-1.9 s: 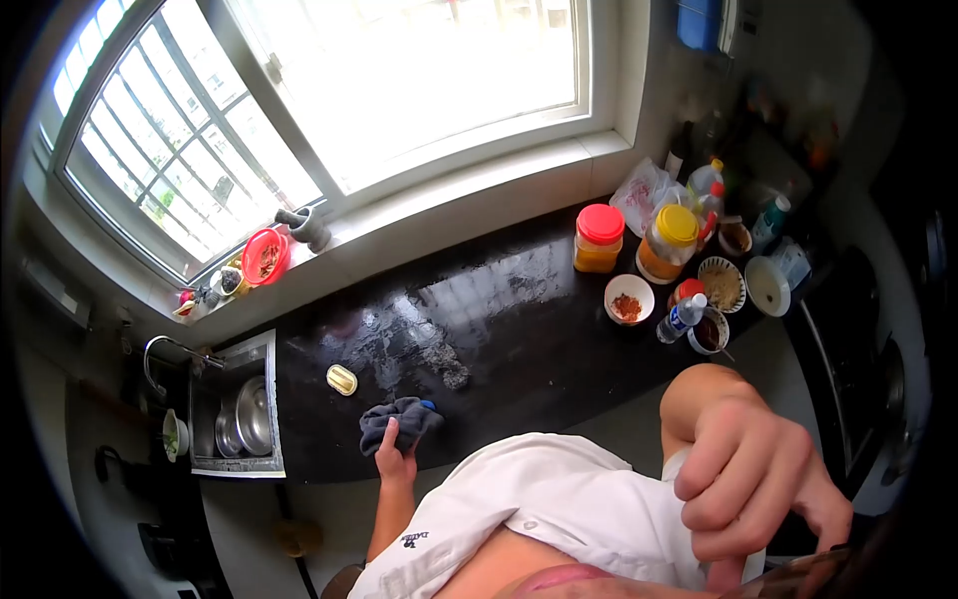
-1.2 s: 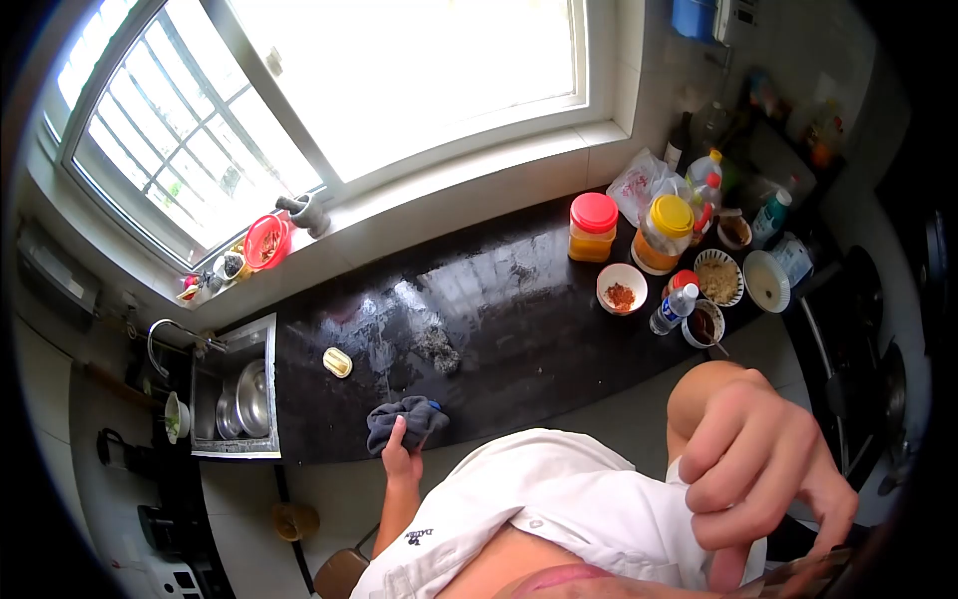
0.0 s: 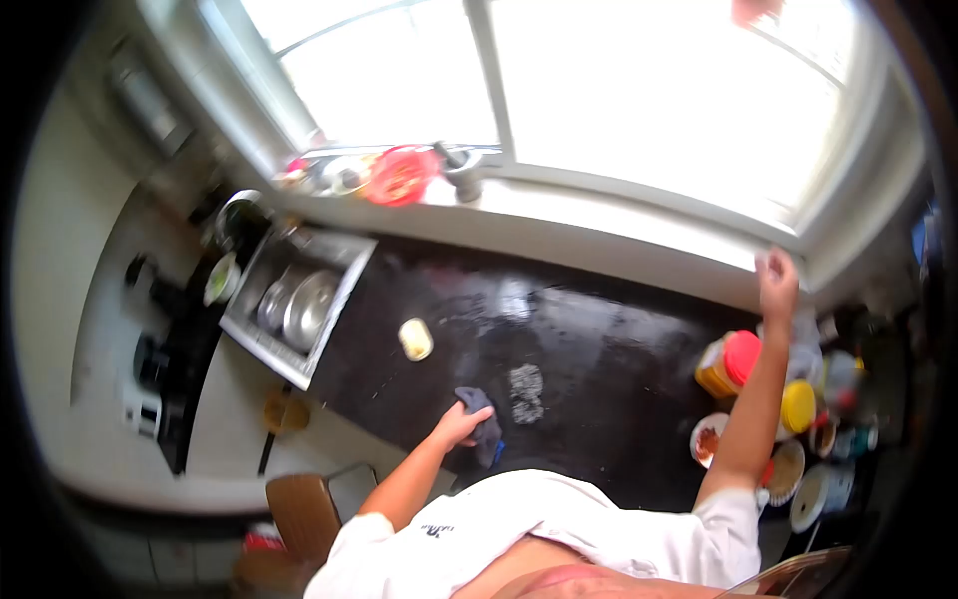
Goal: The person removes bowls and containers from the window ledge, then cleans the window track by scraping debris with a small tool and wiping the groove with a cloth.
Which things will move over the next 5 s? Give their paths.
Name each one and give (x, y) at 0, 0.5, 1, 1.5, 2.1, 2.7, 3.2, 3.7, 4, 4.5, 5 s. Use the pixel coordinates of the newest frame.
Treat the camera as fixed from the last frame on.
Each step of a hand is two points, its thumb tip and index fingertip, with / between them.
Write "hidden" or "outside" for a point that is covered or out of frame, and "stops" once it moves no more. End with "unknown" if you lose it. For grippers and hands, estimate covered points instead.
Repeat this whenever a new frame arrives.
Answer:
dark grey and blue cloth: (481, 422) (479, 422) (477, 428) (478, 430) (472, 404) stops
sliding window screen panel: (666, 97) (661, 96) (662, 103) (650, 116) (623, 113) (591, 92) (579, 97) (561, 81) (557, 78) (523, 81) (499, 82)
left hand: (490, 410)/(482, 406) (484, 420)/(475, 416) (479, 423)/(468, 420) (480, 425)/(465, 419) (441, 356)/(422, 353) (387, 192)/(388, 205) (392, 205)/(392, 204) (357, 197)/(369, 209) (358, 187)/(342, 202) (350, 196)/(348, 196) (344, 200)/(345, 200)
right hand: (759, 254)/(770, 251) (811, 213)/(835, 218) (821, 197)/(831, 202) (815, 202)/(816, 199) (814, 196)/(813, 192) (799, 188)/(803, 186) (785, 181)/(790, 179) (771, 172)/(775, 170) (768, 169)/(772, 168) (734, 157)/(744, 153) (704, 148)/(716, 143)

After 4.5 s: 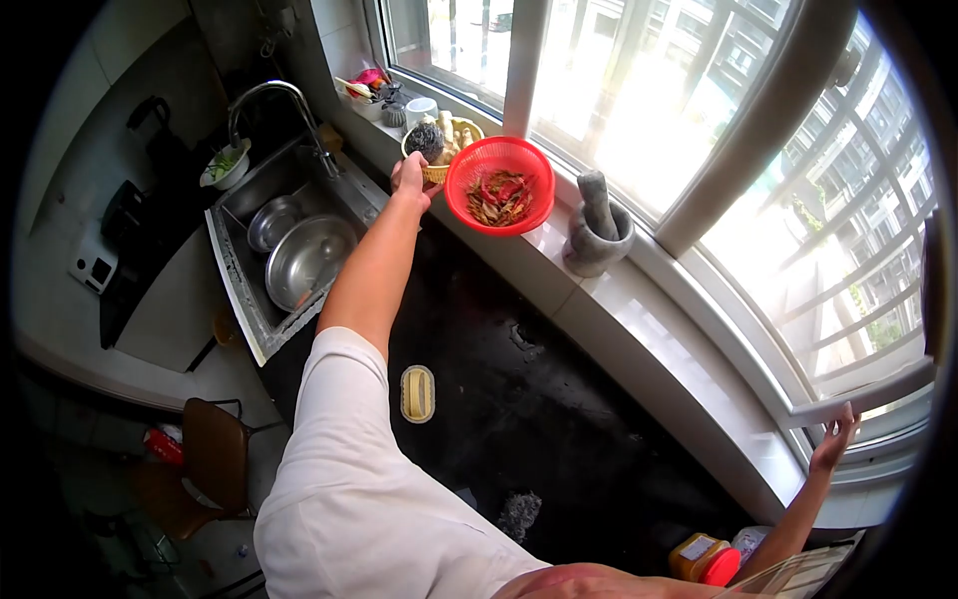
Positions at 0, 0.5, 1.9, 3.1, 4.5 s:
sliding window screen panel: (733, 165) (716, 151) (652, 105) (656, 66) (656, 66)
left hand: (424, 161)/(420, 157) (413, 162)/(414, 160) (417, 160)/(420, 161) (308, 429)/(315, 410) (261, 228)/(267, 225)
right hand: (849, 412)/(854, 402) (842, 395)/(848, 385) (788, 314)/(808, 302) (462, 550)/(476, 522) (415, 503)/(429, 498)

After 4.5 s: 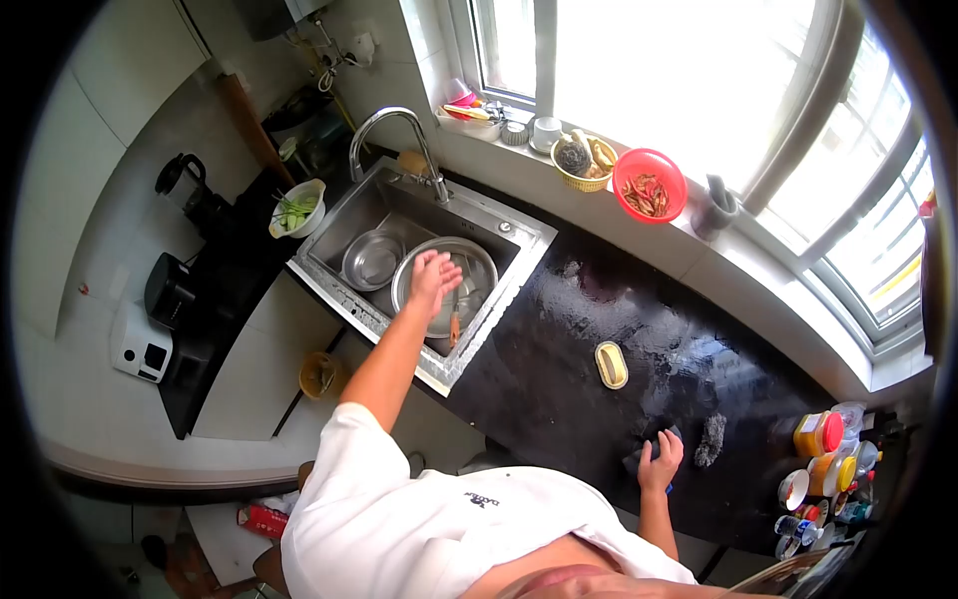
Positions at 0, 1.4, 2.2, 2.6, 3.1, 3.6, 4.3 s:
sliding window screen panel: (718, 82) (718, 82) (718, 82) (718, 82) (694, 64) (653, 68) (619, 68)
left hand: (446, 255)/(439, 252) (469, 124)/(441, 125) (460, 125)/(447, 126) (460, 136)/(465, 130) (463, 133)/(460, 128) (461, 129)/(444, 131) (459, 129)/(453, 129)
right hand: (649, 446)/(661, 435) (613, 405)/(627, 397) (676, 165)/(688, 158) (532, 55)/(562, 49) (505, 46)/(531, 40) (481, 40)/(504, 40) (459, 39)/(489, 43)

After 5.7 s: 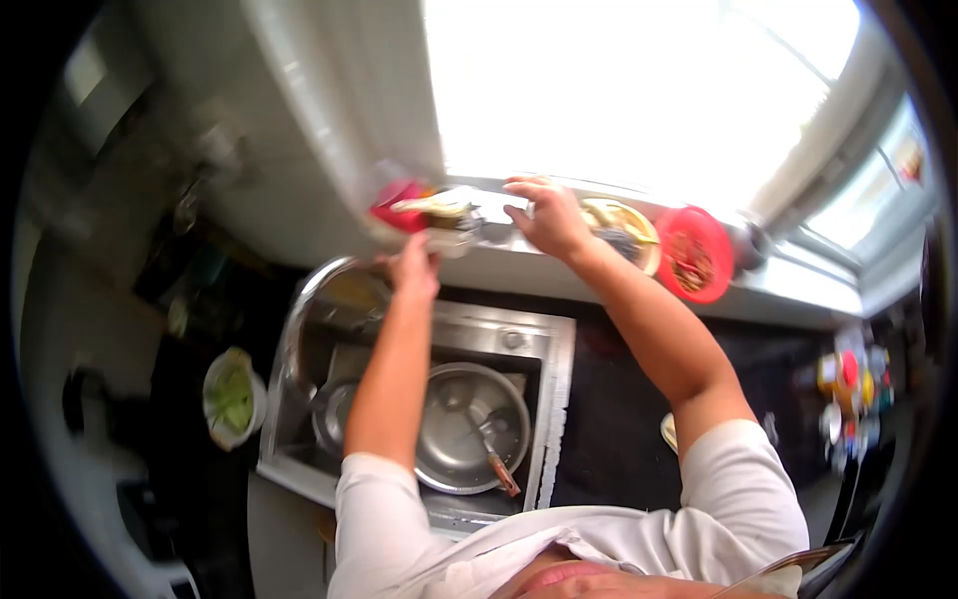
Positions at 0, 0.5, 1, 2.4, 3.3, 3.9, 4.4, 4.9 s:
dark grey and blue cloth: (734, 477) (734, 477) (734, 477) (734, 477) (734, 477) (736, 479) (767, 460) (859, 332)
sliding window screen panel: (629, 90) (629, 90) (629, 90) (671, 107) (797, 164) stops
left hand: (424, 235)/(383, 248) (411, 234)/(406, 231) (472, 406)/(451, 384) (541, 369)/(516, 354) (538, 557)/(501, 551) (648, 535)/(636, 517) (676, 530)/(662, 519) (740, 456)/(731, 445)
right hand: (508, 207)/(507, 190) (758, 363)/(766, 355) (829, 298)/(826, 292) (807, 195)/(801, 187) (817, 310)/(815, 294) (723, 498)/(732, 484) (797, 443)/(788, 441) (876, 340)/(878, 318)

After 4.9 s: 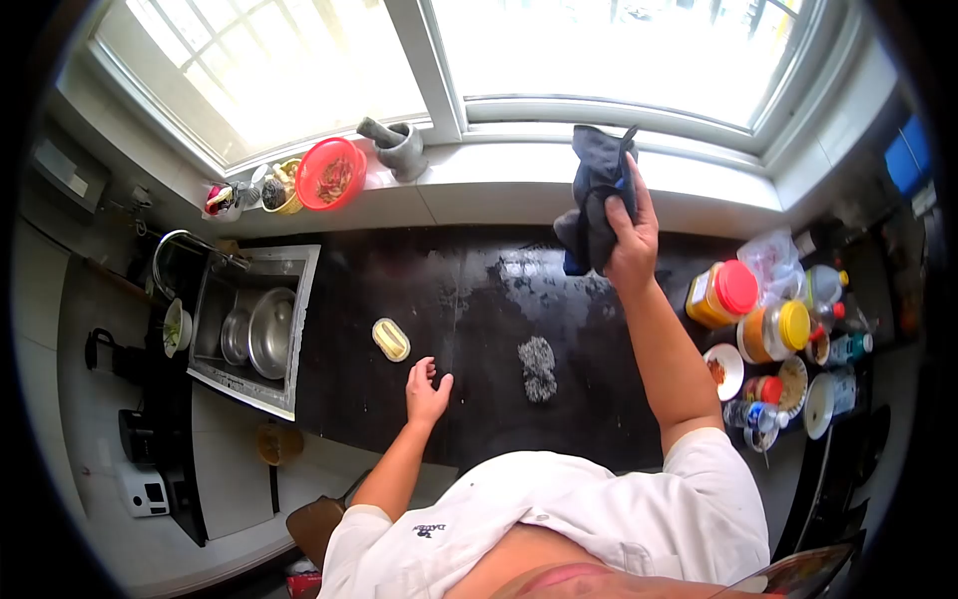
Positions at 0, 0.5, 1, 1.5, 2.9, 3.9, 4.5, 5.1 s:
dark grey and blue cloth: (596, 198) (496, 156) (661, 167) (540, 157) (589, 161) (560, 163) (571, 153) (625, 161)
left hand: (448, 377)/(431, 359) (479, 325)/(460, 306) stops
right hand: (612, 198)/(619, 158) (476, 138)/(472, 117) (649, 147)/(642, 129) (512, 139)/(510, 134) (589, 146)/(585, 133) (560, 138)/(558, 137) (548, 138)/(548, 138) (626, 140)/(618, 133)

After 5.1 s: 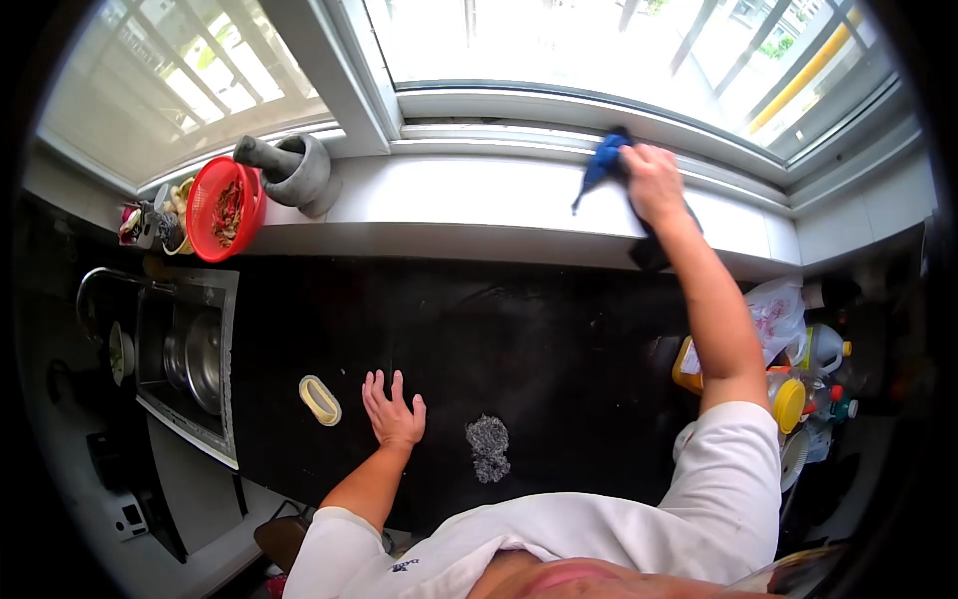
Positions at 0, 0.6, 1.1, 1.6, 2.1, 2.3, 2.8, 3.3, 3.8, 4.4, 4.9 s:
dark grey and blue cloth: (626, 187) (491, 168) (439, 184) (712, 221) (704, 211) (730, 221) (770, 232) (766, 230) (778, 239) (746, 217) (763, 228)
left hand: (418, 398)/(398, 374) (421, 398)/(396, 374) (420, 398)/(397, 374) (416, 399)/(399, 377) (415, 400)/(398, 375) (409, 393)/(394, 373) (440, 339)/(410, 328) stops
right hand: (635, 164)/(625, 152) (467, 151)/(448, 132) (424, 139)/(419, 128) (722, 190)/(712, 171) (704, 184)/(697, 177) (738, 194)/(730, 183) (777, 200)/(774, 202) (774, 202)/(771, 206) (783, 200)/(781, 204) (754, 195)/(744, 189) (764, 197)/(760, 199)

